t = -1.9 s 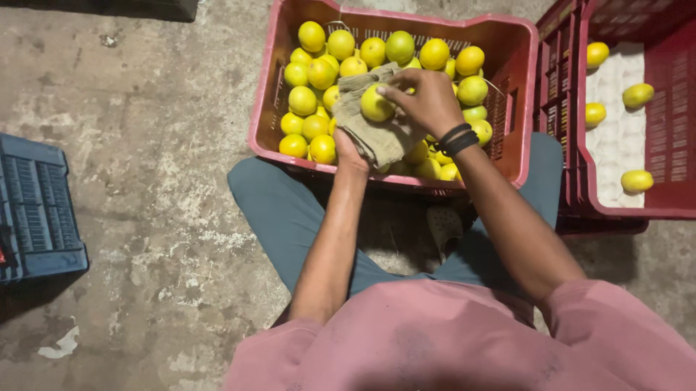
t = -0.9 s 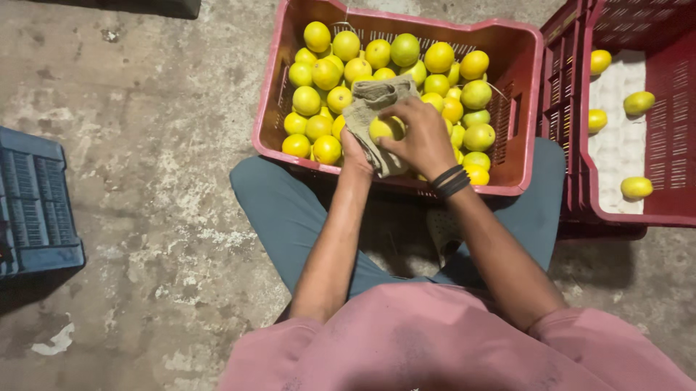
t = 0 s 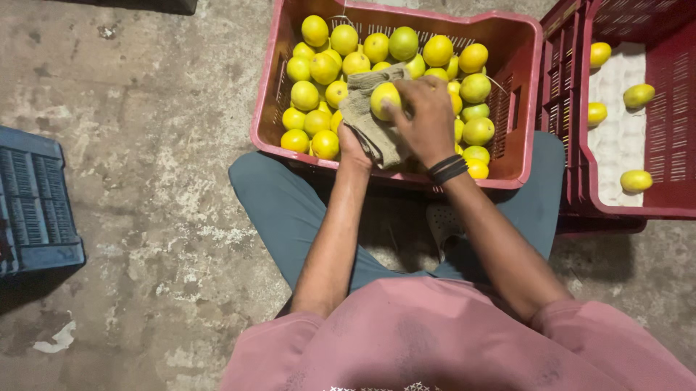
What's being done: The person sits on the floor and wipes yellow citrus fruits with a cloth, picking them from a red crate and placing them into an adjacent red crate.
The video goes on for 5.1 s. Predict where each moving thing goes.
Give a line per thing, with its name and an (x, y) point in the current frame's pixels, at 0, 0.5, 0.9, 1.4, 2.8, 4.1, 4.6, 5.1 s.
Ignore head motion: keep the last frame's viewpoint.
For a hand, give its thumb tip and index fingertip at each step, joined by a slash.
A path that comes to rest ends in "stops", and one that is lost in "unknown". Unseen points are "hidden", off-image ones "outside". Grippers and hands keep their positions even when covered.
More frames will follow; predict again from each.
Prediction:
grey-beige wiping cloth: (373, 117) (378, 107) (377, 124) (376, 122) (382, 112) (376, 122) (374, 121) (379, 102)
yellow-green citrus fruit: (386, 101) (378, 136) (396, 98) (381, 114) (382, 130) (382, 112) (382, 102) (378, 129)
right hand: (387, 110)/(397, 85) (384, 149)/(378, 116) (391, 120)/(396, 85) (401, 106)/(395, 85) (375, 145)/(379, 113) (379, 129)/(385, 91) (382, 100)/(385, 79) (379, 132)/(379, 112)

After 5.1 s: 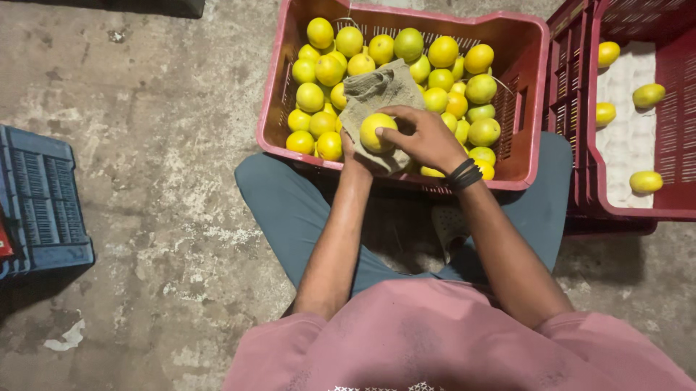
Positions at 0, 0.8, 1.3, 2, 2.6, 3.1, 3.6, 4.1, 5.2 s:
grey-beige wiping cloth: (382, 106) (384, 114) (385, 110) (337, 108) (342, 97) (365, 107) (368, 108) (373, 110) (362, 110)
yellow-green citrus fruit: (378, 133) (383, 131) (390, 130) (629, 113) (596, 138) stops
yellow citrus fruit: hidden hidden hidden (421, 151) (415, 147) (396, 108) (383, 124) (386, 133) (385, 113)
left hand: (351, 112)/(380, 106) (355, 109)/(376, 99) (353, 114)/(374, 103) (310, 102)/(337, 83) (309, 103)/(333, 86) (347, 110)/(371, 95) (346, 109)/(372, 93) (346, 111)/(374, 97) (345, 111)/(367, 95)
right hand: (381, 136)/(381, 115) (384, 129)/(383, 113) (390, 139)/(395, 119) (569, 112)/(541, 102) (409, 161)/(417, 133) (389, 126)/(398, 88) (382, 125)/(386, 105) (381, 140)/(383, 120) (378, 125)/(381, 99)

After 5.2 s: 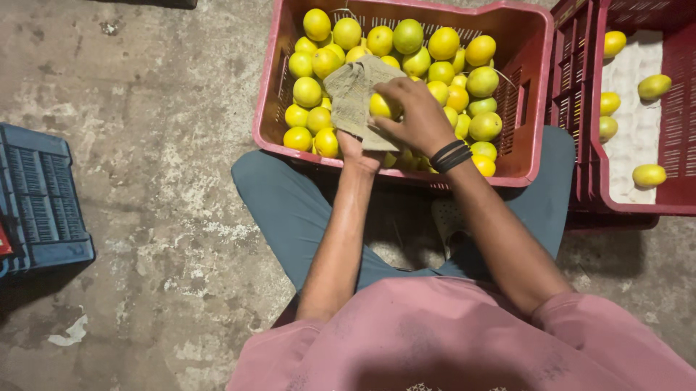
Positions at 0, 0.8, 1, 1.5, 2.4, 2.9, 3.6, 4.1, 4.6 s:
yellow citrus fruit: (384, 105) (378, 106) (380, 127) (380, 99) (382, 110) (380, 114) (363, 139) (372, 117) (383, 98)
left hand: (343, 102)/(365, 85) (344, 104)/(366, 88) (338, 109)/(367, 91) (341, 107)/(362, 88) (337, 106)/(356, 87) stops
right hand: (377, 117)/(380, 90) (379, 125)/(380, 87) (373, 135)/(382, 113) (378, 111)/(381, 81) (378, 125)/(388, 89) (386, 104)/(403, 86) (365, 156)/(365, 118) (369, 128)/(371, 98) (380, 103)/(386, 80)

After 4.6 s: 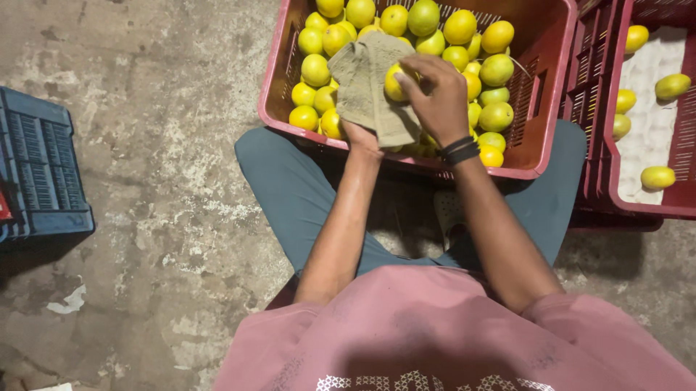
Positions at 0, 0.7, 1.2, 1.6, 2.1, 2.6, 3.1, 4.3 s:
grey-beige wiping cloth: (373, 88) (379, 91) (387, 87) (388, 97) (390, 96) (384, 95) (384, 95) (374, 89)
yellow citrus fruit: (400, 83) (398, 86) (383, 131) (466, 130) (649, 120) stops
yellow-green citrus fruit: hidden hidden hidden (453, 111) (453, 111) (453, 111) (439, 116) (395, 88)
right hand: (396, 87)/(404, 64) (406, 65)/(414, 61) (384, 141)/(388, 112) (480, 138)/(474, 117) (514, 94)/(519, 80) (451, 131)/(467, 96) (439, 117)/(436, 111) (402, 87)/(409, 67)

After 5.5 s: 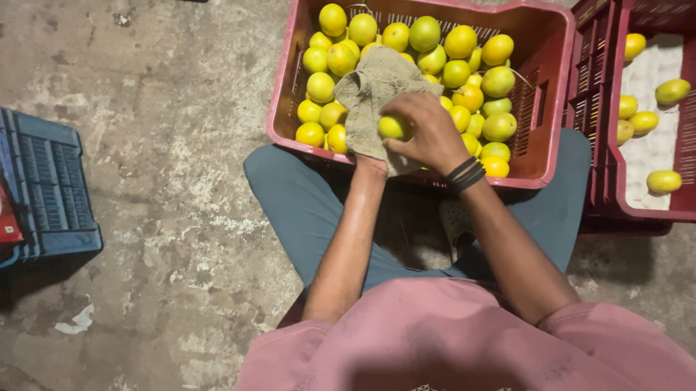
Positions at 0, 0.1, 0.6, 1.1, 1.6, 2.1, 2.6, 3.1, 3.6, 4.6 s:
grey-beige wiping cloth: (381, 100) (381, 95) (372, 104) (379, 107) (381, 99) (389, 86) (384, 89) (398, 83) (397, 90) (386, 92)
yellow-green citrus fruit: (395, 126) (388, 136) (390, 105) (385, 108) (395, 112) (405, 90) (404, 81) (401, 104) (388, 126) (399, 87)
left hand: (364, 105)/(391, 94) (360, 105)/(391, 95) (353, 100)/(375, 80) (353, 103)/(376, 85) (360, 104)/(397, 92) (373, 84)/(396, 69) (367, 83)/(395, 68) (375, 86)/(400, 73) (388, 97)/(406, 85) (371, 81)/(407, 78)
right hand: (387, 141)/(385, 113) (385, 148)/(380, 119) (387, 122)/(395, 83) (394, 111)/(397, 89) (389, 134)/(397, 94) (399, 108)/(412, 69) (405, 89)/(409, 64) (395, 105)/(403, 79) (381, 135)/(381, 105) (394, 105)/(396, 70)

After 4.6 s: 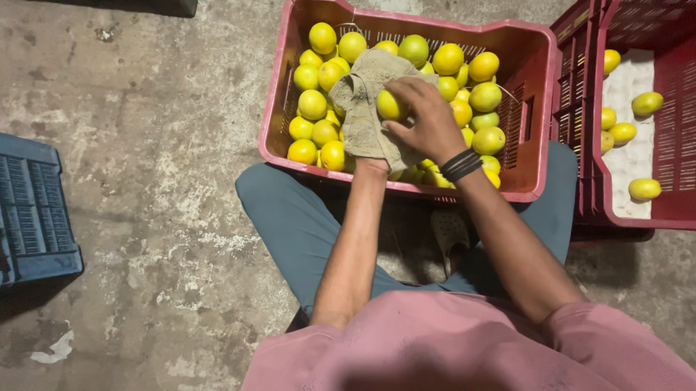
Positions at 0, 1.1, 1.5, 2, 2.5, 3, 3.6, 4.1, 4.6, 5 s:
grey-beige wiping cloth: (377, 109) (383, 111) (380, 110) (381, 114) (385, 114) (383, 129) (389, 120) (386, 114) (377, 124) (376, 120)
yellow-green citrus fruit: (391, 104) (388, 123) (389, 112) (406, 99) (395, 124) (399, 113) (397, 133) (385, 135) (392, 99) (392, 124)
left hand: (363, 98)/(398, 95) (372, 102)/(400, 92) (363, 102)/(392, 92) (378, 100)/(395, 93) (373, 103)/(403, 98) (370, 99)/(398, 91) (368, 109)/(400, 102) (364, 114)/(394, 108) (365, 101)/(388, 85) (367, 109)/(393, 99)
right hand: (387, 121)/(388, 88) (394, 121)/(400, 95) (383, 132)/(393, 92) (397, 119)/(408, 83) (392, 142)/(396, 105) (400, 134)/(405, 93) (406, 145)/(402, 110) (385, 150)/(384, 117) (389, 122)/(392, 74) (387, 133)/(398, 100)

